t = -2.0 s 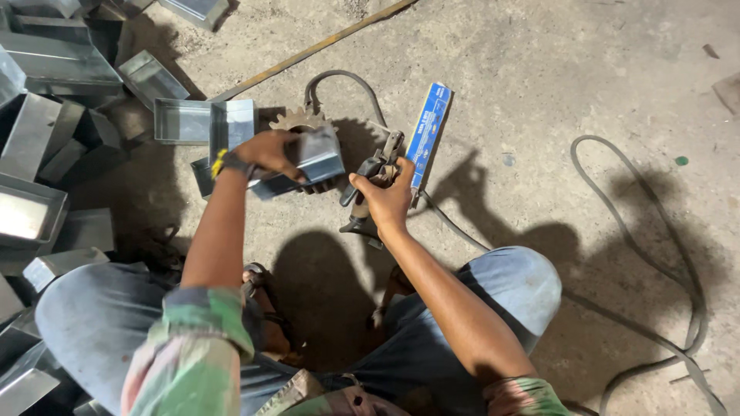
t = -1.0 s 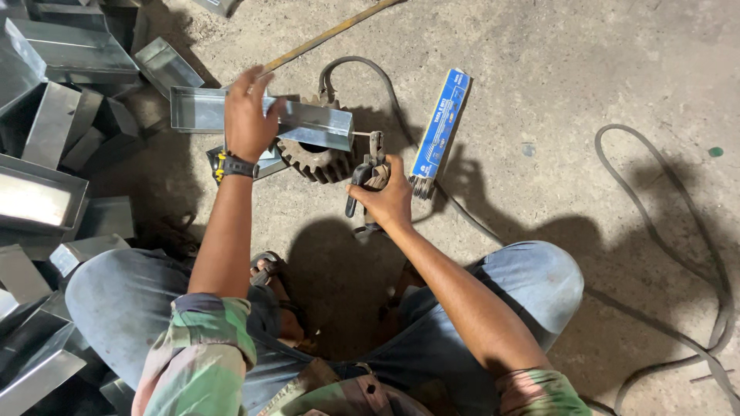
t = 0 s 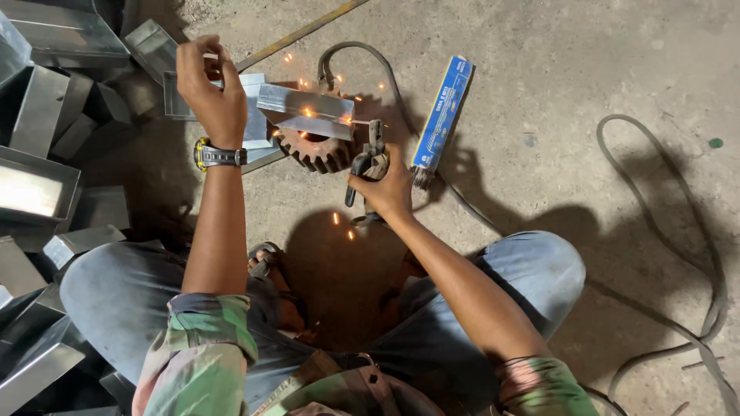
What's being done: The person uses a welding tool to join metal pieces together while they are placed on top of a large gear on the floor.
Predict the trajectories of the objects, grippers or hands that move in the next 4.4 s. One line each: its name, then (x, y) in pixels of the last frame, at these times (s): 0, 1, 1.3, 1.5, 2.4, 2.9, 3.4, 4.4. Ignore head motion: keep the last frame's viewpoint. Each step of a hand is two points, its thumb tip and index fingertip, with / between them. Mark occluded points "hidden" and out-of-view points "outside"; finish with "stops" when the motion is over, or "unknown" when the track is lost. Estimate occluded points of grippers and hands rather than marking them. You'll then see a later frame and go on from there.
left hand: (221, 51)/(219, 42) (223, 57)/(220, 42) (228, 66)/(216, 55) (246, 84)/(227, 83) (305, 95)/(307, 91) (306, 87)/(309, 87) (267, 50)/(266, 48) (312, 128)/(305, 92)
right hand: (350, 177)/(379, 149) (346, 174)/(375, 148) (347, 174)/(378, 145) (352, 166)/(385, 142) (355, 171)/(394, 149) (348, 177)/(386, 150) (347, 178)/(379, 154) (354, 168)/(387, 144)

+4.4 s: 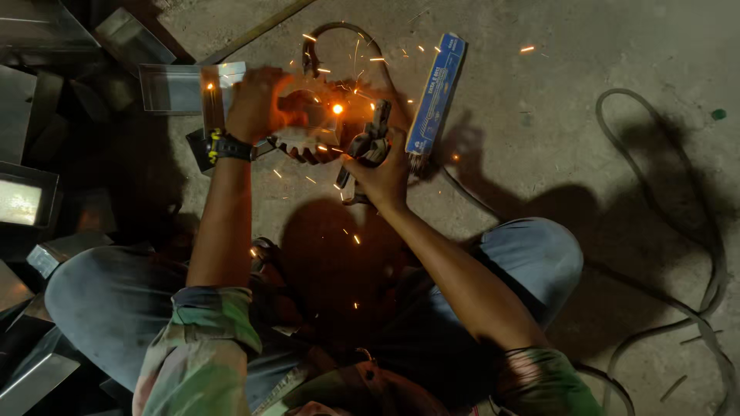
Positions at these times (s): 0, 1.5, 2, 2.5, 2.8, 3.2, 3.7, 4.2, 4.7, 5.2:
sheet metal tray with black lettering: (295, 116) (293, 102) (287, 99) (283, 99) (284, 103) (289, 103) (289, 120) stops
left hand: (298, 117)/(289, 80) (266, 87)/(267, 98) (216, 94)/(206, 97) (226, 96)/(216, 98) (235, 99)/(223, 103) (260, 99)/(258, 106) (278, 98)/(274, 96) (310, 98)/(305, 95) (247, 49)/(244, 51) (234, 39)/(227, 40)
right hand: (344, 158)/(377, 131) (340, 167)/(369, 136) (336, 167)/(359, 136) (334, 168)/(360, 139) (335, 167)/(361, 139) (346, 157)/(377, 132) (349, 157)/(385, 134) (344, 164)/(380, 138) (339, 166)/(373, 135) (340, 162)/(369, 136)

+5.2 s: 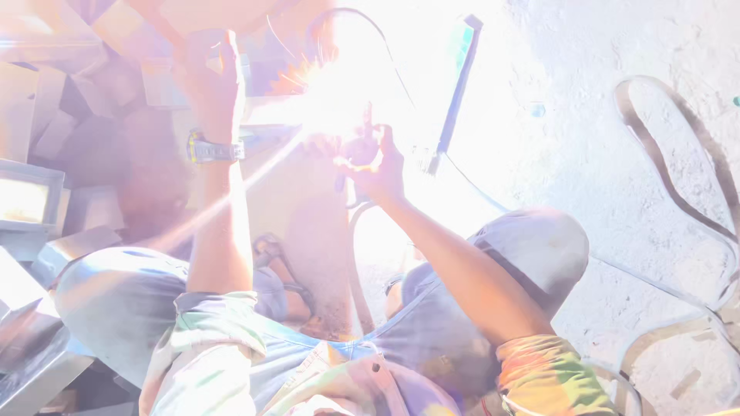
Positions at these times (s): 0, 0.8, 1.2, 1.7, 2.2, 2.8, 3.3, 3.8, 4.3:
welding electrode holder: (360, 148) (354, 145) (375, 126) (386, 130) (402, 132) (391, 140) (382, 139) (376, 139) (368, 136)
sheet metal tray with black lettering: (283, 113) (283, 113) (284, 117) (305, 138) hidden hidden hidden hidden hidden
shiny sheet metal tray: (220, 93) (220, 93) (220, 93) (220, 93) (220, 93) (220, 93) (205, 103) (303, 86) (306, 92)
left hand: (228, 37)/(222, 38) (227, 40)/(221, 44) (289, 98)/(274, 67) (288, 143)/(290, 132) unknown
right hand: (338, 159)/(367, 132) (337, 158)/(365, 127) (350, 137)/(390, 111) (367, 123)/(408, 114) (384, 127)/(426, 117) (378, 132)/(413, 118) (367, 132)/(403, 114) (355, 144)/(399, 122) (349, 147)/(383, 121)

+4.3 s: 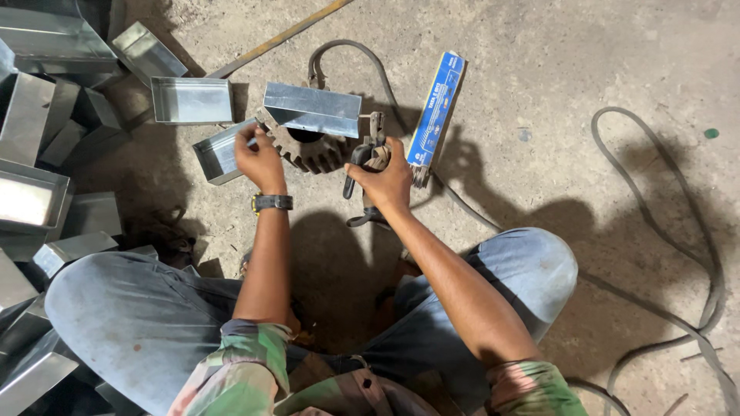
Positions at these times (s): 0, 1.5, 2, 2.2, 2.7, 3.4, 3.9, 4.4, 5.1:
shiny sheet metal tray: (312, 111) (312, 111) (308, 114) (298, 101) (303, 134) (299, 130) (299, 130) (298, 134) (303, 139)
left hand: (260, 131)/(258, 126) (273, 123)/(265, 129) (286, 103)/(281, 101) (293, 85)/(284, 92) (320, 118)/(320, 118) (261, 70)/(257, 67) (262, 69)/(257, 68) (304, 151)/(296, 101) (318, 162)/(319, 153)
right hand: (348, 167)/(382, 142) (352, 162)/(388, 140) (353, 161)/(391, 141) (352, 167)/(390, 147) (343, 174)/(376, 149) (340, 174)/(372, 150) (337, 175)/(369, 149) (348, 166)/(379, 142) (348, 165)/(383, 145)

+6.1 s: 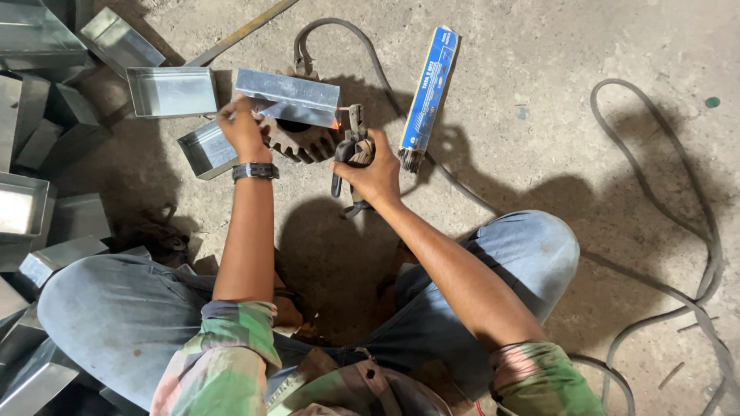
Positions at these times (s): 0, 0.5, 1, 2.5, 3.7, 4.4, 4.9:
shiny sheet metal tray: (287, 98) (275, 100) (275, 100) (287, 123) stops
left hand: (240, 95)/(237, 105) (210, 101)/(202, 106) (222, 102)/(217, 106) (308, 104)/(304, 101) (218, 53)/(215, 55) (253, 62)/(250, 59) (230, 57)/(225, 62)
right hand: (334, 166)/(363, 137) (328, 164)/(352, 137) (326, 162)/(353, 133) (334, 166)/(365, 138) (325, 166)/(353, 137) (342, 145)/(369, 125) (326, 162)/(353, 133)

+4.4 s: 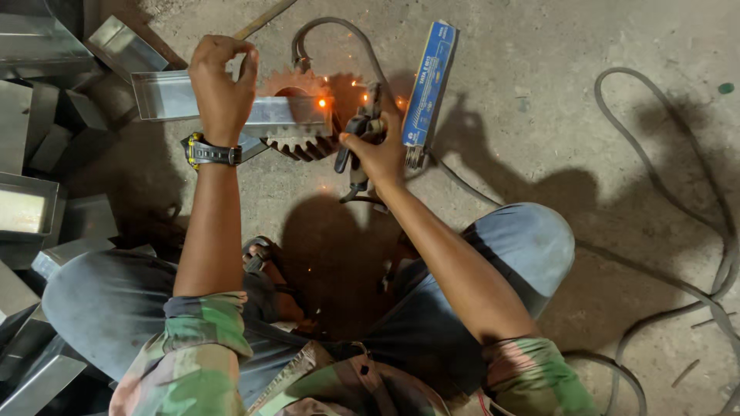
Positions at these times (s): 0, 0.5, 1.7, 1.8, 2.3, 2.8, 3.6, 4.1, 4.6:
welding electrode holder: (362, 133) (347, 139) (342, 141) (342, 141) (361, 131) (381, 121) (384, 133) (377, 131) (377, 138)
shiny sheet metal tray: (222, 144) (222, 144) (222, 144) (222, 144) (222, 144) (222, 144) (222, 144) (217, 153) (263, 89)
left hand: (252, 52)/(249, 49) (228, 47)/(223, 52) (225, 49)/(222, 52) (226, 49)/(223, 52) (225, 52)/(224, 50) (279, 127)/(281, 108) (246, 61)/(248, 39) (247, 157)/(245, 160) (221, 74)/(227, 80)
right hand: (343, 136)/(370, 116) (327, 154)/(355, 124) (325, 154)/(349, 127) (325, 155)/(349, 127) (325, 152)/(352, 127) (364, 121)/(402, 111) (369, 126)/(400, 114) (364, 124)/(396, 107) (365, 135)/(387, 114)

